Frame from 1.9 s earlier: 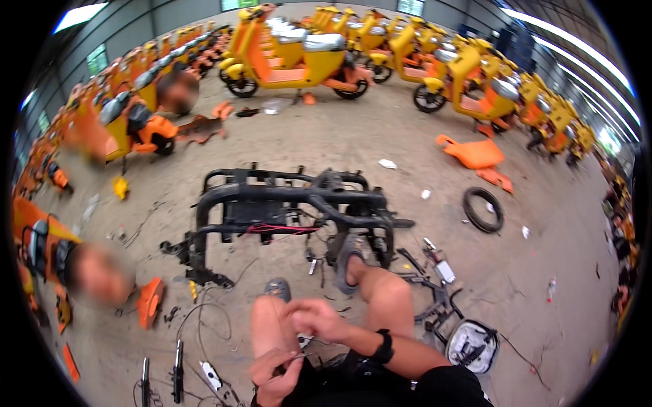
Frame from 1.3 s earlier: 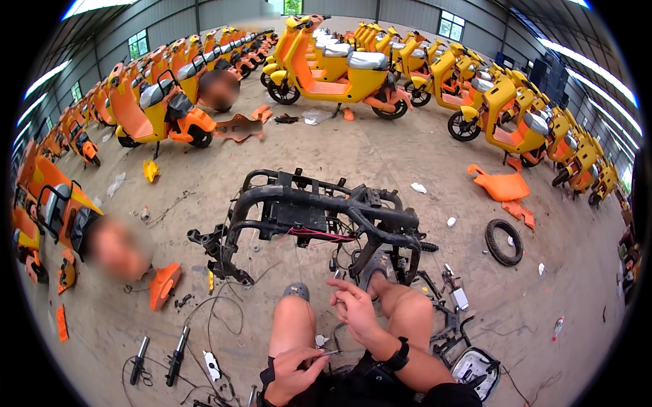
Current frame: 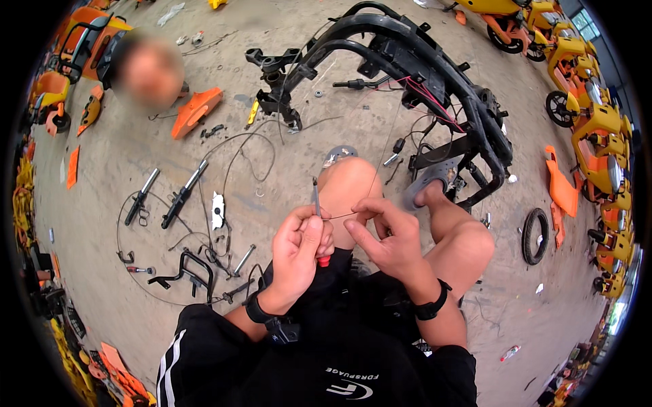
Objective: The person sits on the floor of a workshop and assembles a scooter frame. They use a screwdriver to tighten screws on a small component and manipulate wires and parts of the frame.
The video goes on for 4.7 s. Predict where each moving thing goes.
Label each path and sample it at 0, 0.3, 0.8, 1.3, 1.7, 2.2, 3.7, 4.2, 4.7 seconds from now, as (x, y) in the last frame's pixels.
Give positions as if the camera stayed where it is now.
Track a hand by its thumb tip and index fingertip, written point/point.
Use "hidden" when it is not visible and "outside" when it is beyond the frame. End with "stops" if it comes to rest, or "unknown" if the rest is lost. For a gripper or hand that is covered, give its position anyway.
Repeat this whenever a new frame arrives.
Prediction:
red-handled screwdriver: (320, 219) (312, 217) (306, 218) (309, 218) (315, 215) (315, 221) (331, 210) (335, 209) (330, 231)
thin steel cable: (375, 175) (368, 175) (359, 167) (352, 164) (357, 154) (360, 151) (367, 151) (371, 142) (372, 154)
left hand: (318, 220)/(326, 212) (310, 217)/(320, 209) (304, 222)/(316, 215) (307, 225)/(316, 215) (311, 225)/(321, 218) (312, 227)/(314, 214) (321, 219)/(334, 218) (326, 223)/(333, 214) (320, 239)/(325, 226)
right hand: (351, 224)/(358, 207) (339, 217)/(348, 201) (334, 217)/(337, 199) (325, 219)/(329, 209) (327, 220)/(331, 211) (327, 222)/(329, 213) (339, 218)/(344, 210) (342, 222)/(346, 210) (333, 240)/(330, 230)

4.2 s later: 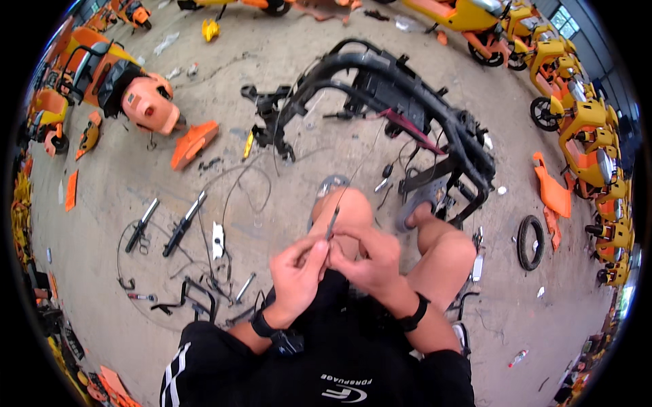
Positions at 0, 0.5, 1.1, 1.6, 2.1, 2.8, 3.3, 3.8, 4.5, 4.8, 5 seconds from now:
red-handled screwdriver: (330, 232) (327, 252) (299, 238) (267, 219) (261, 206) (270, 211) (264, 217) (272, 224) (275, 223) stops
thin steel cable: (359, 171) (360, 181) (340, 180) (335, 161) (335, 156) (341, 163) (335, 161) (341, 161) stops
left hand: (322, 245)/(329, 237) (319, 259)/(322, 248) (299, 250)/(296, 230) (270, 224)/(264, 212) (264, 213)/(259, 199) (268, 222)/(268, 213) (262, 227)/(260, 211) (273, 235)/(265, 219) (275, 234)/(268, 219) (278, 236)/(273, 221) (280, 238)/(275, 222)
right hand: (337, 243)/(340, 232) (330, 259)/(327, 250) (332, 241)/(318, 233) (302, 197)/(286, 199) (296, 196)/(285, 205) (305, 199)/(293, 209) (286, 194)/(276, 202) (294, 203)/(277, 202) (298, 209)/(281, 206) (302, 212)/(285, 209) (302, 214)/(287, 207)

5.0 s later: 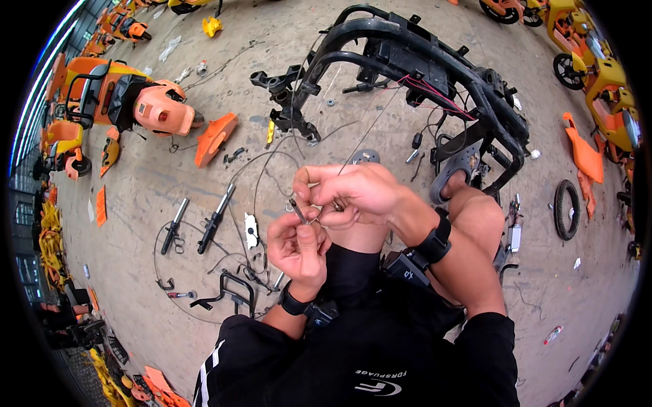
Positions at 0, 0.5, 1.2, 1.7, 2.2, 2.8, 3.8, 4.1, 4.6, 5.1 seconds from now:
right hand: (323, 202)/(306, 196) (325, 204)/(307, 197) (327, 207)/(313, 202) (326, 206)/(308, 199) (332, 210)/(320, 203) stops

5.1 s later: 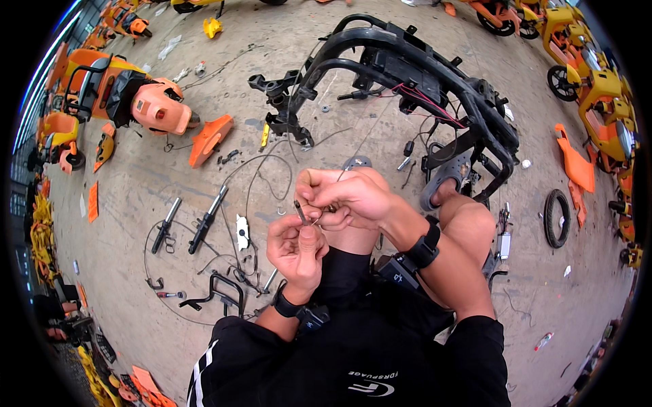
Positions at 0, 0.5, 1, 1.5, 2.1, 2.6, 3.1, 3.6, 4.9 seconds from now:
red-handled screwdriver: (304, 218) (299, 218) (312, 224) (314, 224) (314, 223) (320, 231) (322, 228) (321, 224) (327, 224)
thin steel cable: (362, 144) (359, 145) (350, 167) (351, 165) (351, 166) (360, 167) (358, 164) stops
left hand: (304, 228)/(298, 215) (304, 228)/(297, 215) (316, 231)/(310, 218) (317, 233)/(308, 223) (318, 232)/(310, 223) (323, 237)/(315, 227) (323, 236)/(313, 226) (323, 234)/(313, 225) (327, 235)/(319, 225)
right hand: (318, 202)/(311, 199) (311, 194)/(302, 195) (339, 211)/(338, 196) (327, 216)/(323, 205) (331, 212)/(329, 204) (346, 219)/(345, 205) (338, 228)/(336, 214) (340, 217)/(338, 213) (344, 218)/(343, 211)

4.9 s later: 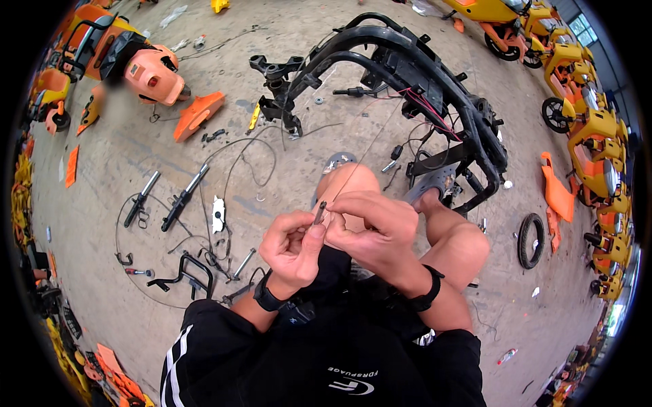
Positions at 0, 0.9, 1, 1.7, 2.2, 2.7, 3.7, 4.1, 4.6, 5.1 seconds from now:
red-handled screwdriver: (318, 217) (291, 215) (296, 209) (295, 190) (298, 208) (301, 222) (340, 220) (329, 220) (317, 219) (303, 224)
thin steel cable: (363, 159) hidden hidden hidden hidden (331, 181) (334, 171) (343, 169) (354, 166) (346, 164)
left hand: (316, 228)/(309, 217) (292, 221)/(288, 213) (293, 215)/(291, 208) (315, 197)/(299, 199) (302, 201)/(297, 188) (303, 218)/(300, 209) (334, 211)/(335, 204) (328, 218)/(334, 212) (317, 223)/(321, 212) (307, 223)/(297, 214)
right hand: (337, 213)/(338, 205) (328, 223)/(340, 217) (327, 224)/(341, 217) (470, 236)/(457, 246) (371, 263)/(359, 279) (336, 245)/(320, 243) (362, 232)/(348, 220) (350, 226)/(345, 217) (339, 238)/(335, 228) (339, 218)/(325, 218)

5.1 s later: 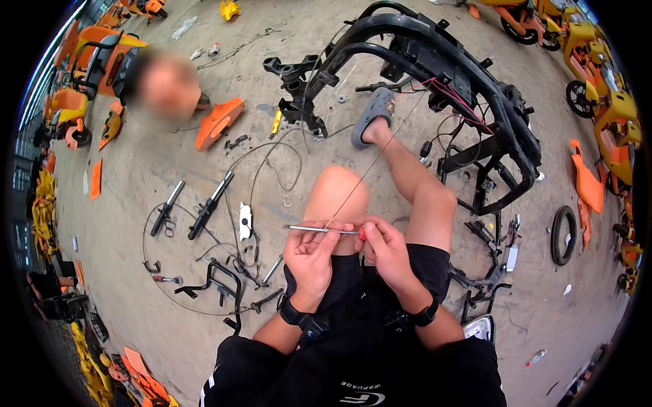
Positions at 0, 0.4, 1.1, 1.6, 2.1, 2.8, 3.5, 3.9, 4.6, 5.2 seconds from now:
red-handled screwdriver: (328, 231) (317, 230) (325, 231) (324, 231) (348, 227) (346, 242) (345, 244) (345, 245) (344, 243) (339, 245)
thin steel cable: (372, 165) (369, 162) (367, 171) (372, 170) (403, 164) (386, 174) (387, 177) (388, 176) (386, 177) (382, 171)
left hand: (332, 230)/(321, 222) (324, 233)/(311, 223) (324, 232)/(319, 225) (335, 234)/(330, 225) (349, 234)/(344, 222) (355, 242)/(348, 233) (351, 245)/(343, 235) (352, 248)/(343, 236) (348, 245)/(343, 235) (343, 246)/(337, 236)
right hand: (367, 224)/(352, 223) (350, 228)/(344, 225) (366, 227)/(363, 214) (346, 225)/(346, 214) (351, 230)/(362, 216) (393, 204)/(393, 198) (359, 232)/(357, 230) (360, 227)/(359, 224) (358, 230)/(366, 207) (354, 232)/(363, 195)

